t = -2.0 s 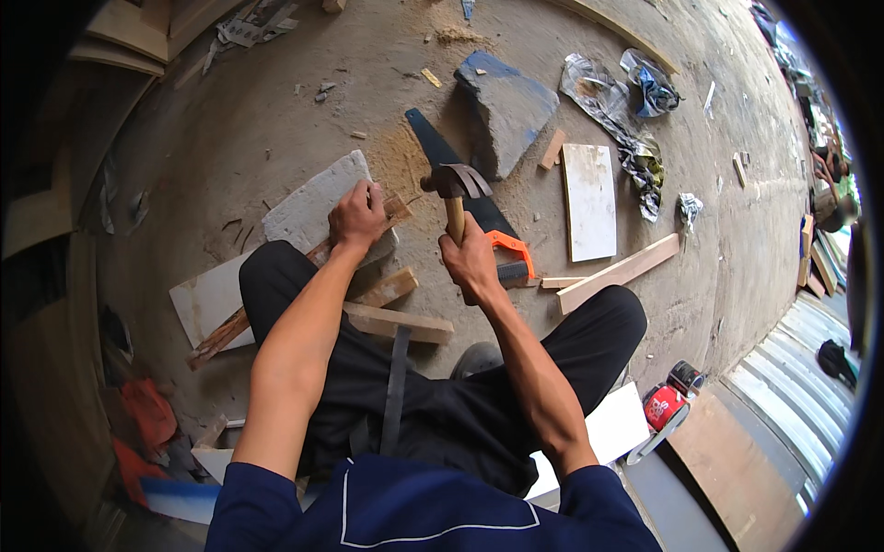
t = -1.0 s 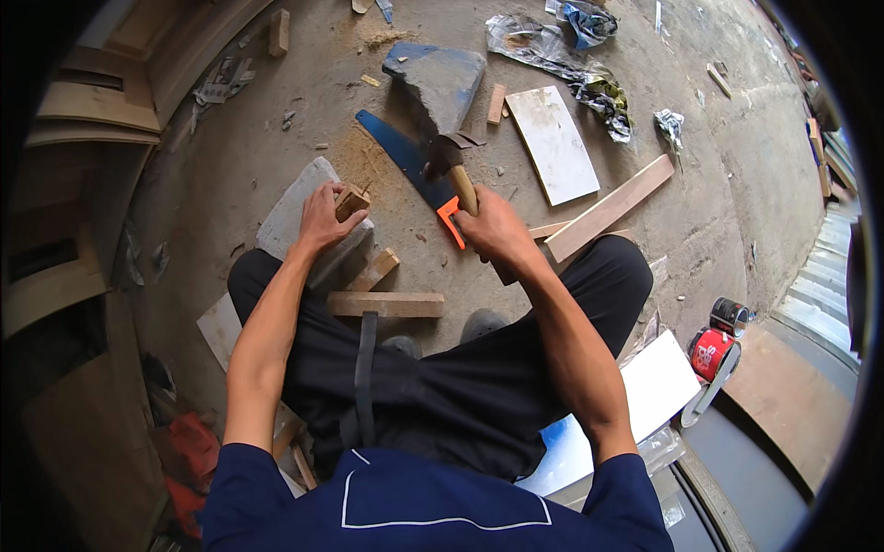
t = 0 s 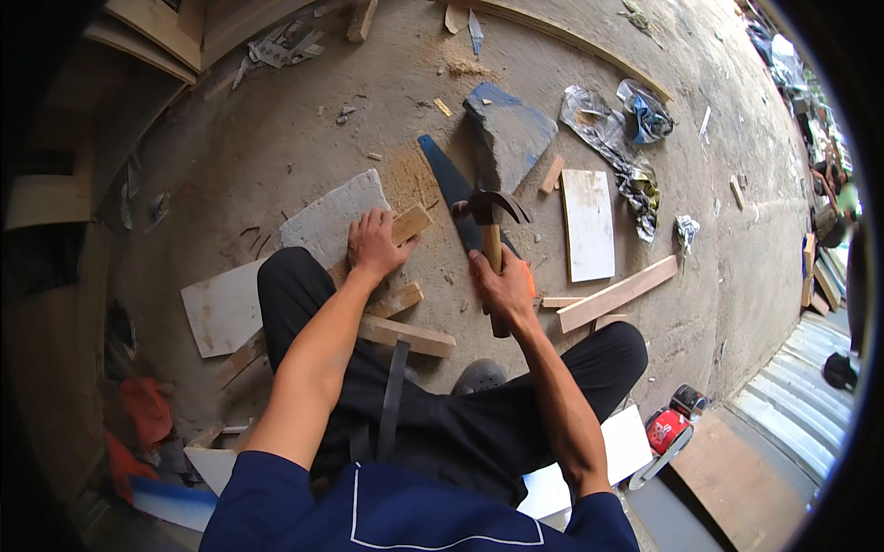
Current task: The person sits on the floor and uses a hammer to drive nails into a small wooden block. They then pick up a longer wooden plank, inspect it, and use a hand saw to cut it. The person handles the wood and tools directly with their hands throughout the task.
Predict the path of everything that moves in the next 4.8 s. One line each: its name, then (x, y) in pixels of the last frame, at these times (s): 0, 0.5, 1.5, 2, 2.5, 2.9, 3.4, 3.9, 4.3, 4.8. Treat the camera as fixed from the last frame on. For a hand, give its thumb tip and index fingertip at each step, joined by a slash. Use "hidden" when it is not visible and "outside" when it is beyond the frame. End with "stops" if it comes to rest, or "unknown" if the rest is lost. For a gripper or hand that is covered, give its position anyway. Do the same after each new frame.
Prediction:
claw hammer with wooden handle: (490, 240) (483, 219) (515, 181) (494, 204) (477, 219) (478, 214) (493, 217) (522, 241) (511, 252) (484, 282)
left hand: (416, 239)/(394, 216) (418, 242)/(401, 220) (414, 243)/(399, 220) (414, 242)/(399, 222) (414, 241)/(399, 221) (413, 240)/(398, 220) (415, 238)/(397, 217) (392, 202)/(381, 211) (413, 201)/(390, 212) (416, 207)/(405, 196)
right hand: (473, 255)/(483, 264) (469, 225)/(477, 236) (494, 188)/(507, 203) (475, 220)/(487, 230) (470, 230)/(482, 237) (468, 227)/(477, 234) (475, 237)/(485, 245) (502, 262)/(512, 270) (497, 273)/(506, 283) (484, 305)/(486, 294)

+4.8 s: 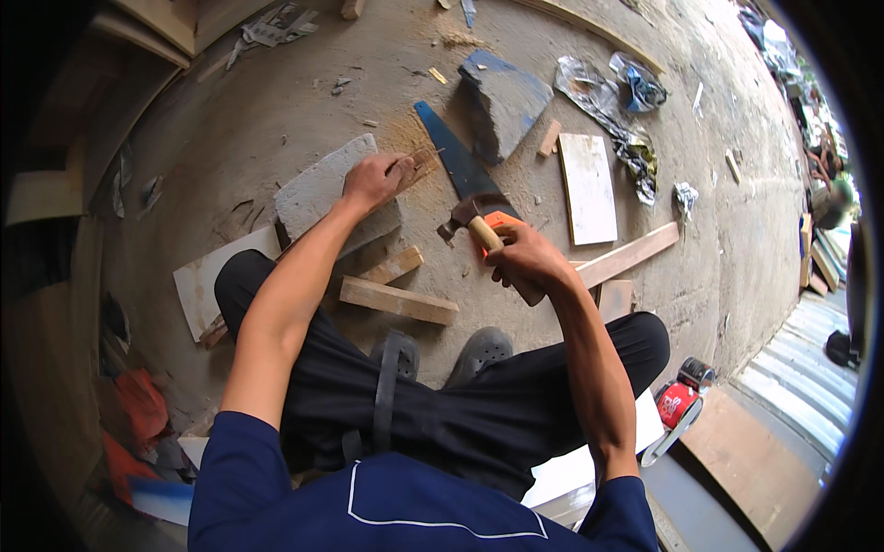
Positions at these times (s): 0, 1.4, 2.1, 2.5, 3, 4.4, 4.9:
claw hammer with wooden handle: (486, 236) (496, 151) (477, 187) (410, 197) (356, 163) (319, 130) (307, 139)
long weathered wooden plank: (315, 240) (290, 119) (411, 238) (398, 233) (394, 223) (383, 209) (383, 206)
left hand: (413, 165)/(401, 159) outside (388, 181)/(338, 201) (352, 184)/(308, 177) (363, 186)/(334, 179) (371, 188)/(349, 184) (369, 190)/(347, 182)
right hand: (488, 258)/(489, 250) (505, 184)/(497, 146) (495, 223)/(483, 177) (437, 218)/(426, 195) (348, 146)/(360, 137) (274, 101)/(289, 97) (288, 110)/(296, 116)

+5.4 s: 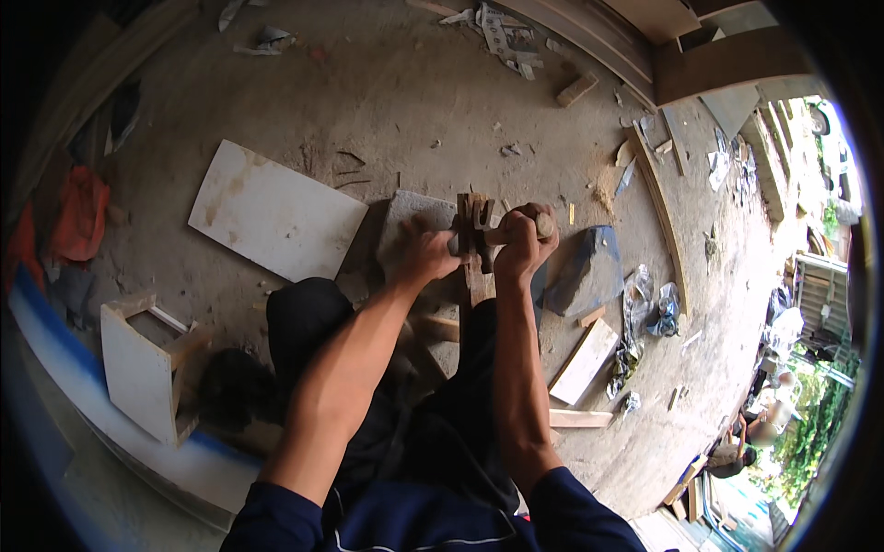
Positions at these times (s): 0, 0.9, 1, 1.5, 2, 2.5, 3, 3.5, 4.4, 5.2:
claw hammer with wooden handle: (503, 235) (502, 240) (501, 238) (507, 243) (496, 247) (501, 250) (509, 230) (515, 245) (519, 252) (514, 261)
long weathered wooden plank: (479, 287) (471, 311) (470, 309) (474, 308) (465, 304) (468, 305) (481, 324) stops
left hand: (471, 262)/(457, 234) (467, 260)/(449, 226) (466, 259)/(449, 225) (473, 258)/(449, 223) (469, 258)/(445, 222) (468, 264)/(444, 226) (524, 233)/(510, 225) (526, 241)/(516, 236) (519, 247)/(511, 247) (513, 258)/(512, 245)
right hand: (520, 217)/(519, 218) (517, 200)/(498, 224) (521, 198)/(507, 225) (527, 203)/(518, 223) (535, 224)/(524, 245) (532, 227)/(523, 248) (503, 174)/(492, 171) (497, 177)/(480, 145) (488, 140)/(474, 105) (474, 208)/(457, 154)

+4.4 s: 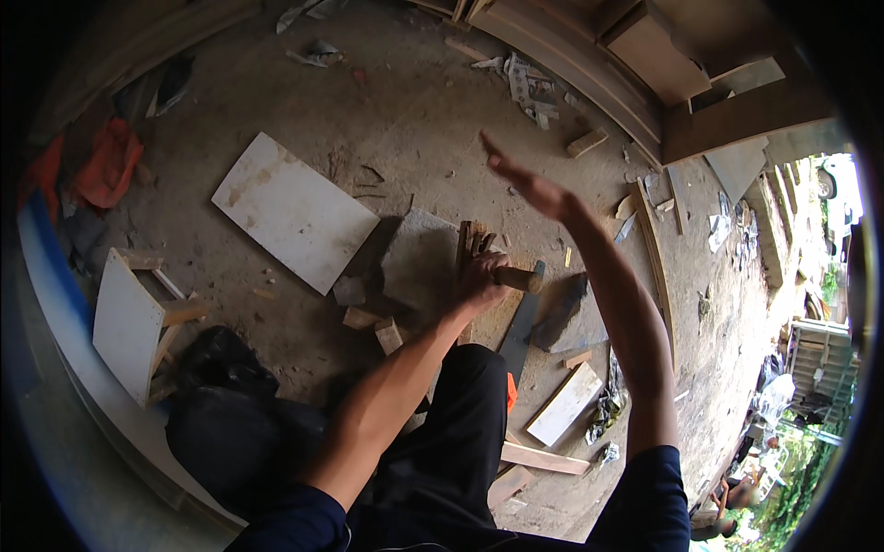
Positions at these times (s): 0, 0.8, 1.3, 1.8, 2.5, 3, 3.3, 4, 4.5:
claw hammer with wooden handle: (506, 276) (500, 287) (500, 283) (488, 283) (484, 289) (498, 292) (497, 296) (494, 292) (493, 269)
left hand: (506, 271)/(498, 271) (500, 283)/(500, 272) (504, 283)/(496, 278) (487, 286)/(483, 282) (494, 282)/(483, 279) (501, 287)/(497, 280) (493, 288)/(492, 285) (503, 289)/(494, 285) (509, 272)/(498, 277)
right hand: (486, 161)/(479, 134) (467, 218)/(458, 173) (509, 260)/(484, 281) (505, 279)/(494, 300) (542, 173)/(499, 172) (506, 186)/(488, 149) (483, 222)/(462, 181) (485, 290)/(490, 295) (510, 246)/(508, 265)

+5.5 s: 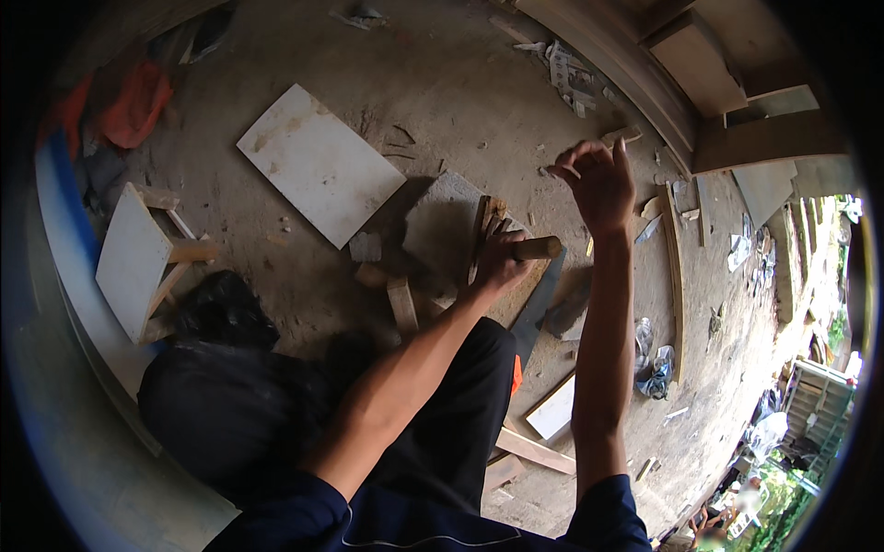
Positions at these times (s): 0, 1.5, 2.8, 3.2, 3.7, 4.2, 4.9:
claw hammer with wooden handle: (525, 248) (521, 265) (482, 234) (546, 265) (561, 326) (463, 217) (385, 104)
long weathered wooden plank: (481, 235) (481, 235) (481, 235) (481, 235) (464, 333) (453, 349) (464, 325)
left hand: (536, 251)/(524, 252) (518, 268)/(514, 271) (512, 195)/(479, 229) (577, 250)/(546, 253) (486, 273)/(499, 243) (478, 248)/(495, 208) (397, 100)/(384, 94)
right hand: (617, 144)/(577, 153) (511, 198)/(481, 170) (442, 277)/(469, 235) (514, 275)/(530, 255) (531, 334)/(538, 331) (436, 230)/(435, 224) (471, 258)/(482, 254)

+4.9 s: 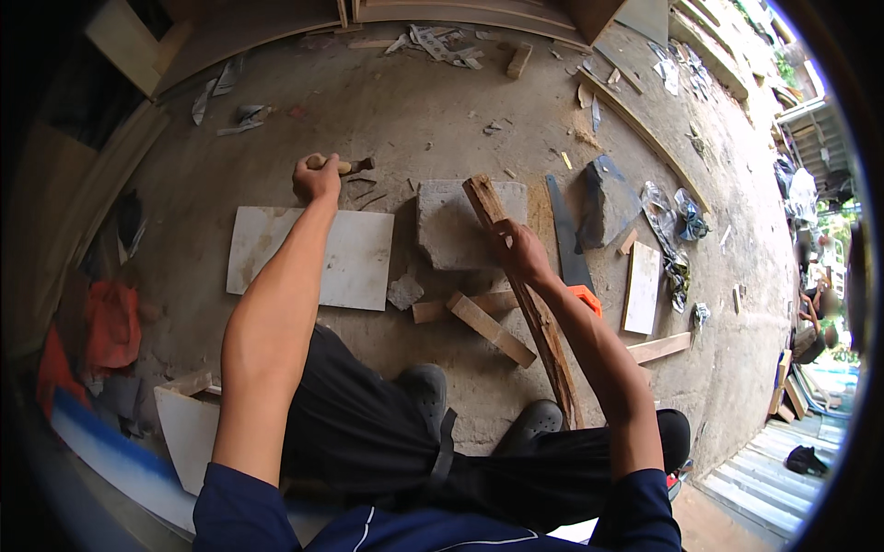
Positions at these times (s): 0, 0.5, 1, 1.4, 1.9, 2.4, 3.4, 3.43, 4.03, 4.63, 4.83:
claw hammer with wooden handle: (336, 166) (362, 165) (384, 187) (400, 202) (400, 202) (400, 202) (400, 202) (400, 202) (400, 202) hidden hidden
long weathered wooden plank: (530, 293) (538, 294) (546, 288) (550, 243) (576, 236) (583, 240) (410, 255) (405, 253) (384, 254) (418, 217) (434, 210)
small bent nail: hidden hidden hidden hidden hidden hidden (497, 210) (496, 209) (443, 200) hidden hidden
left hand: (341, 157)/(325, 160) (390, 159)/(377, 158) (412, 189)/(407, 188) (475, 117)/(454, 121) (456, 79)/(462, 83) (455, 81)/(470, 79) (234, 129)/(232, 140) (229, 133)/(227, 145) (231, 170)/(238, 175) (277, 78)/(278, 110) (311, 53)/(294, 92)
right hand: (496, 236)/(501, 227) (506, 261)/(521, 244) (524, 255)/(533, 238) (523, 216)/(534, 189) (514, 218)/(544, 168) (523, 228)/(551, 169) (509, 217)/(513, 207) (508, 215)/(512, 206) (454, 205)/(459, 207) (487, 305)/(495, 258) (495, 301)/(507, 268)

